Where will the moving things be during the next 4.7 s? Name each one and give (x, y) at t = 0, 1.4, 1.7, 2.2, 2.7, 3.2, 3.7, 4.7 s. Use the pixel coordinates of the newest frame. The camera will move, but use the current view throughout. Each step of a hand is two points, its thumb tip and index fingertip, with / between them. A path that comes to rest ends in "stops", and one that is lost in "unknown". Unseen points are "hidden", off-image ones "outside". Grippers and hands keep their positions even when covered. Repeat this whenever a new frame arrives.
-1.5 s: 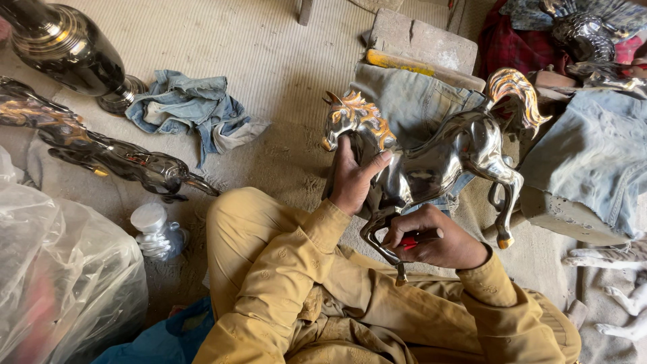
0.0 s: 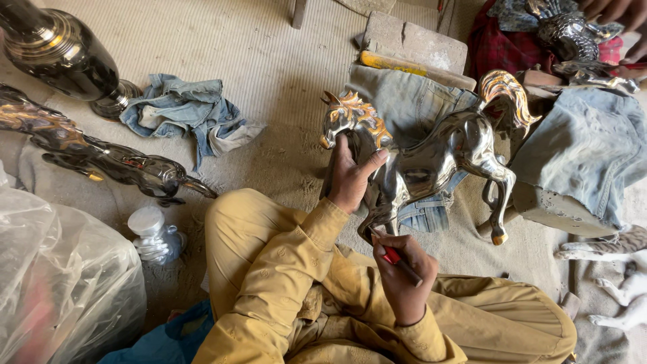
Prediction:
metal horse figurine with golden mane: (429, 165) (428, 165) (426, 164) (428, 176) (414, 186) (410, 188) (377, 173) (376, 169)
red-handled craft knife: (397, 262) (414, 259) (464, 256) (416, 256) (411, 260) (390, 246) (500, 259) (479, 109)
left hand: (383, 152)/(366, 134) (383, 151)/(366, 132) (379, 154)/(363, 130) (380, 172)/(370, 175) (448, 181)/(424, 153) (454, 181)/(409, 161) (372, 131)/(362, 139) (359, 142)/(338, 108)
right hand: (377, 243)/(382, 242) (397, 271)/(401, 268) (431, 243)/(432, 239) (397, 233)/(402, 237) (395, 234)/(396, 240) (368, 226)/(371, 235) (473, 226)/(479, 233) (449, 97)/(460, 101)

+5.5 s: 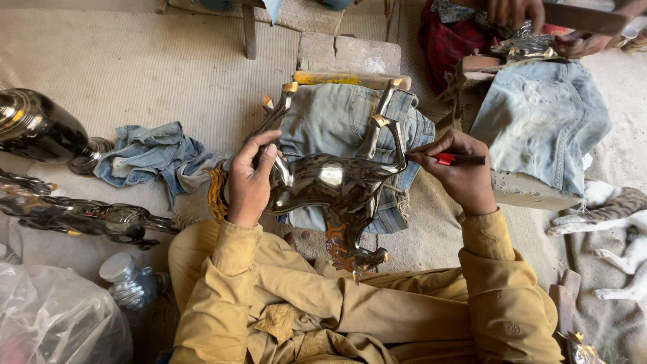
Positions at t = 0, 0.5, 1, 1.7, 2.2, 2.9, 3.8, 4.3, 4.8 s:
red-handled craft knife: (450, 159) (452, 162) (433, 203) (413, 212) (415, 214) (405, 248) (394, 251) (441, 200) (444, 183)
right hand: (417, 156)/(430, 157) (417, 162)/(431, 163) (416, 179)/(419, 189) (393, 190)/(399, 199) (392, 203)/(399, 207) (389, 229)/(394, 236) (376, 252)/(379, 250) (419, 186)/(427, 187) (418, 170)/(427, 174)

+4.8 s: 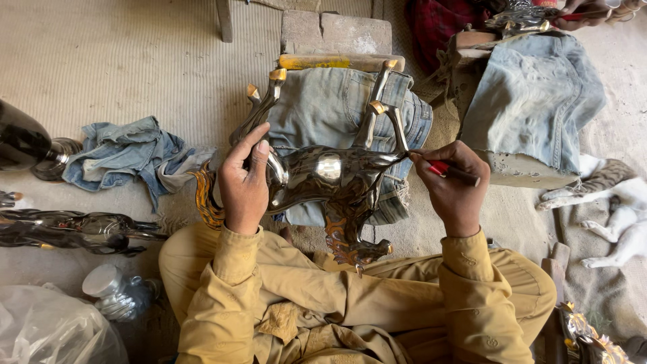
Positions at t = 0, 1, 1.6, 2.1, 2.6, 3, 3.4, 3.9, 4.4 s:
red-handled craft knife: (444, 169) (439, 179) (423, 196) (407, 205) (415, 194) (414, 204) (409, 216) (398, 243) (392, 248)
left hand: (265, 142)/(266, 127) (260, 141)/(262, 125) (264, 142)/(263, 125) (265, 142)/(263, 125) (277, 147)/(262, 124) stops
right hand: (417, 157)/(427, 160) (414, 161)/(422, 168) (405, 172)/(411, 182) (390, 182)/(396, 190) (389, 187)/(397, 188) (390, 196)/(398, 199) (388, 211)/(394, 213) (380, 226)/(385, 230) (373, 232)/(378, 234)

